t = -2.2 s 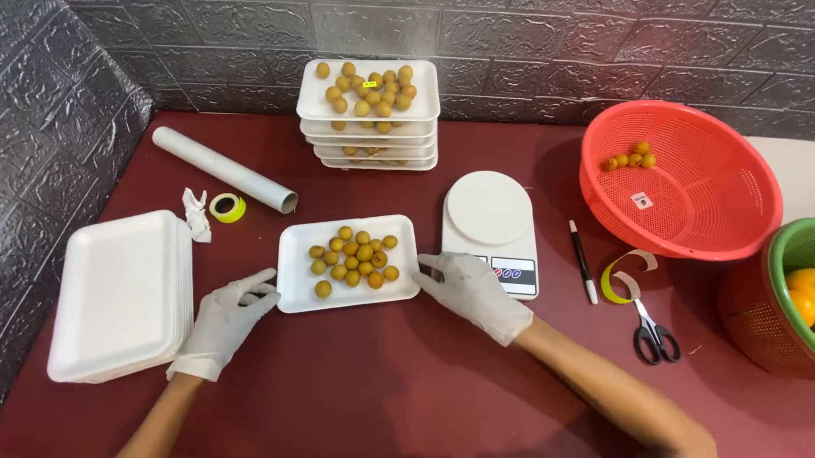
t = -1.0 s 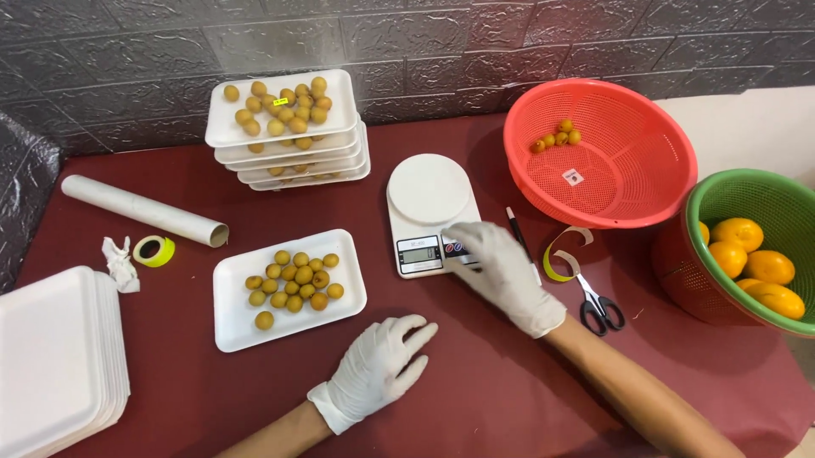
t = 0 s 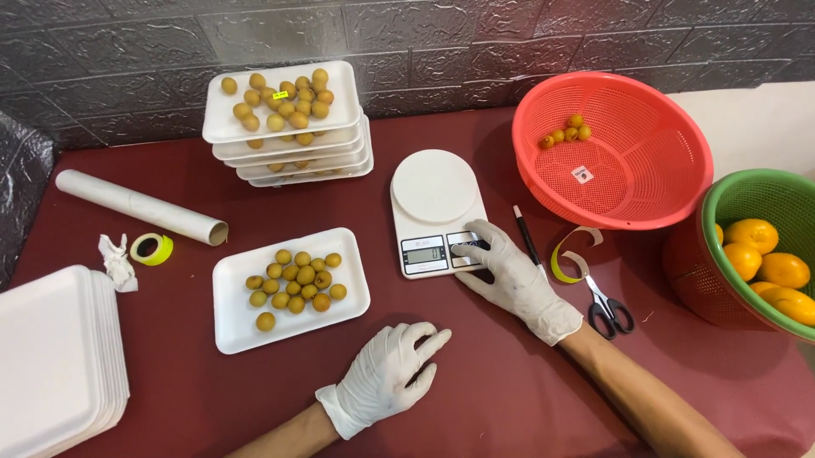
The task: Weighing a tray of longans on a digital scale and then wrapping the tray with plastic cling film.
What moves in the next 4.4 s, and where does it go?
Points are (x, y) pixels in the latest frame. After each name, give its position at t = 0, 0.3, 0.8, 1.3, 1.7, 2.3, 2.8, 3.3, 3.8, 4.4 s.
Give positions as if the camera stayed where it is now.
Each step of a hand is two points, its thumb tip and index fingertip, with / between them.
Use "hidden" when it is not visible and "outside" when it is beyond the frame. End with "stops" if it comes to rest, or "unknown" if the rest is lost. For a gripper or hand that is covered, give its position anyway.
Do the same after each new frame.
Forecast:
white digital kitchen scale: (439, 214) (439, 203) (428, 163) (439, 147) (450, 141) stops
white foam tray of longans: (290, 290) (290, 290) (290, 290) (290, 290) (290, 290) (290, 290) (290, 290) (296, 289) (389, 273) (430, 276)
left hand: (432, 365)/(447, 331) (431, 367)/(448, 335) (430, 368)/(446, 336) (428, 366)/(443, 335) (428, 368)/(444, 337) (409, 350)/(424, 314) (207, 292)/(199, 284) (219, 305)/(222, 292) (313, 277)/(315, 266) (354, 273)/(357, 265)
right hand: (460, 274)/(453, 250) (456, 263)/(454, 237) (422, 216)/(432, 185) (419, 193)/(439, 167) (406, 178)/(436, 163) (386, 191)/(399, 185) (352, 254)/(355, 252) (359, 259)/(362, 256) (455, 252)/(455, 248) (496, 262)/(494, 258)

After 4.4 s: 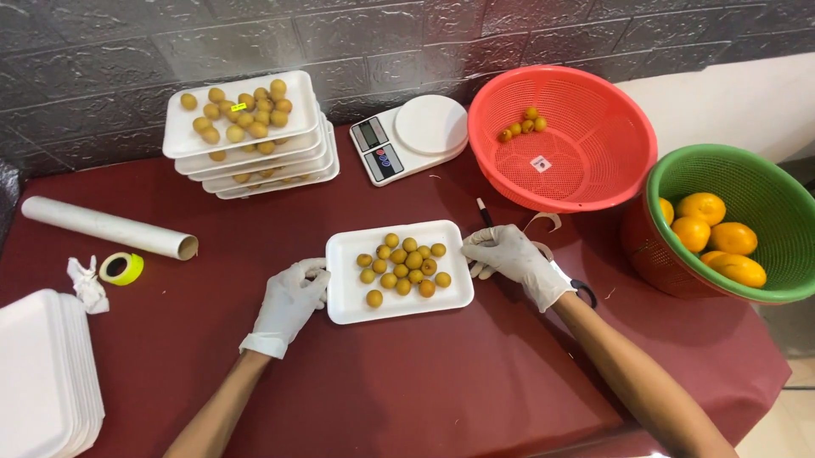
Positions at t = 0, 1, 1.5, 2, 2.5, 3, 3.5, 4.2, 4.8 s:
white foam tray of longans: (399, 271) (406, 270) (450, 263) (476, 259) (483, 255) (483, 255) (475, 258) (486, 261) (487, 260)
roll of cling film: (110, 228) (110, 228) (110, 228) (110, 228) (110, 228) (110, 228) (115, 216) (120, 265) (349, 276)
left hand: (325, 275)/(328, 267) (338, 258)/(336, 251) (393, 221)/(401, 212) (430, 202)/(441, 198) (433, 193)/(439, 182) (240, 206)/(236, 201) (139, 205)/(101, 227) (128, 274)/(93, 237) (365, 299)/(333, 258)
right hand: (462, 252)/(460, 249) (469, 281)/(471, 259) (501, 308)/(506, 295) (505, 318)/(509, 318) (522, 323)/(515, 323) (441, 360)/(432, 355) (423, 262)/(405, 246) (448, 268)/(442, 255) (374, 290)/(369, 260)

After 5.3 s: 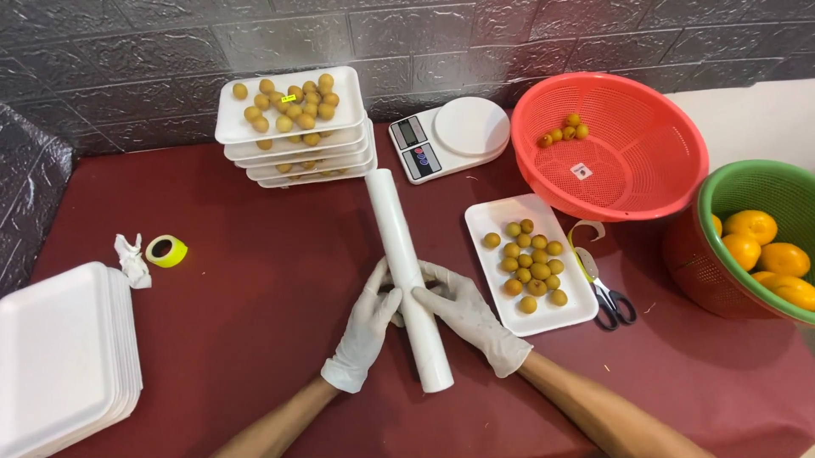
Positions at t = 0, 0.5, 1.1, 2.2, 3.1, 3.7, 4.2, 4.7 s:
roll of cling film: (407, 277) (402, 288) (402, 297) (412, 306) (412, 313) (395, 307) stops
left hand: (400, 288)/(396, 254) (395, 290)/(385, 255) (384, 286)/(378, 253) (410, 308)/(401, 262) (409, 325)/(412, 274) (379, 305)/(406, 269) (382, 303)/(405, 263) (393, 313)/(404, 273)
right hand: (412, 290)/(404, 267) (414, 300)/(414, 267) (415, 295)/(415, 267) (434, 269)/(438, 287) (466, 244)/(464, 257) (468, 240)/(469, 248) (468, 245)/(449, 246) (441, 258)/(438, 268)

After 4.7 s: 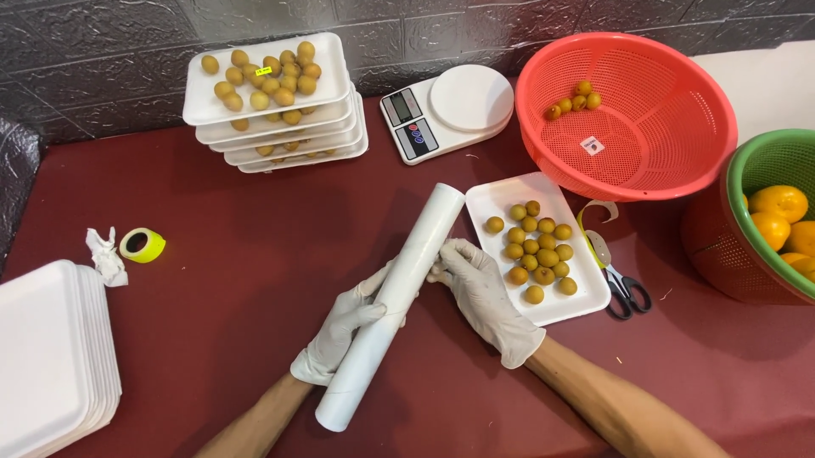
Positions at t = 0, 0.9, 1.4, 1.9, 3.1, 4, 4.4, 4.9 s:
roll of cling film: (391, 305) (387, 297) (396, 302) (392, 299) (381, 293) (381, 304) (374, 301) (383, 308)
left hand: (388, 308)/(399, 263) (386, 298)/(390, 250) (401, 313)/(394, 260) (391, 308)/(391, 261) (373, 291)/(389, 246) (374, 290)/(403, 262) (368, 280)/(401, 259) (379, 291)/(410, 270)
right hand: (439, 246)/(437, 256) (442, 247)/(426, 255) (430, 254)/(430, 266) (438, 249)/(439, 260) (439, 254)/(434, 260) (418, 275)/(421, 275) (422, 280)/(421, 271) (421, 283)/(411, 278)

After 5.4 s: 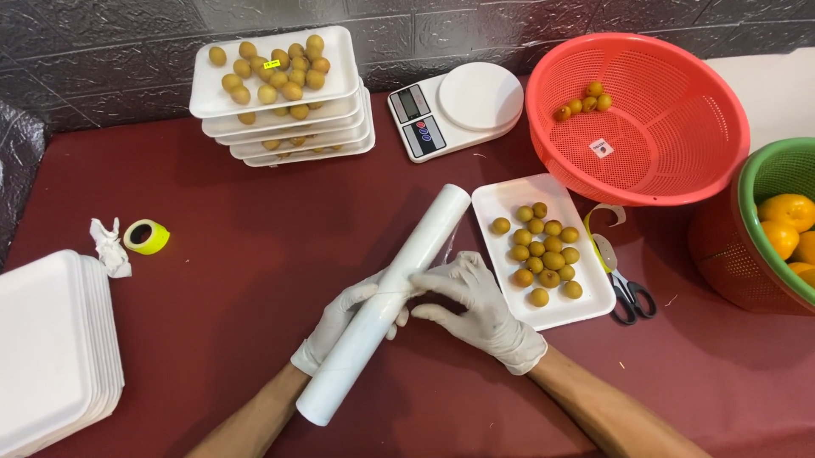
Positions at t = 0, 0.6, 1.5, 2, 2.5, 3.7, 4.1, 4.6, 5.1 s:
roll of cling film: (385, 303) (379, 298) (392, 300) (383, 291) (383, 285) (377, 278) (370, 276) (369, 273) (360, 270)
left hand: (383, 283)/(411, 273) (376, 279)/(404, 261) (400, 285)/(417, 260) (386, 273)/(406, 261) (380, 262)/(384, 241) (372, 256)/(369, 237) (364, 252)/(370, 236) (363, 252)/(370, 239) (346, 254)/(376, 241)
right hand: (415, 309)/(410, 280) (405, 317)/(399, 283) (394, 318)/(385, 312) (399, 322)/(392, 316) (395, 321)/(388, 315) (393, 332)/(386, 325) (395, 335)/(390, 332) (391, 338)/(385, 336) (388, 340)/(380, 337)

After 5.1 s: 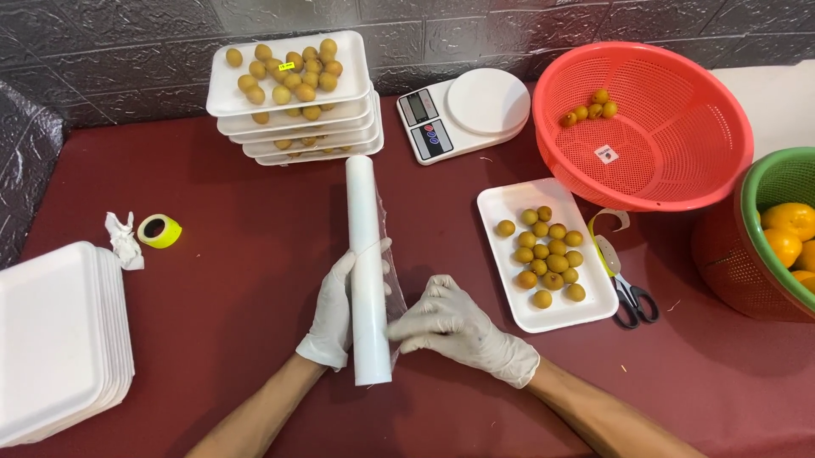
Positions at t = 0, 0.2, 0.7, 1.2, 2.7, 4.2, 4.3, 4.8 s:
roll of cling film: (367, 267) (365, 265) (340, 253) (365, 265) (394, 303) stops
left hand: (354, 251)/(383, 240) (366, 255)/(374, 243) (329, 240)/(349, 243) (356, 260)/(383, 250) (380, 301)/(411, 287) (375, 294)/(408, 282) (370, 296)/(402, 287) (370, 301)/(403, 290)
right hand: (393, 336)/(385, 333) (397, 340)/(392, 344) (405, 329)/(400, 330) (445, 271)/(434, 257) (487, 233)/(464, 224) (488, 228)/(480, 238) stops

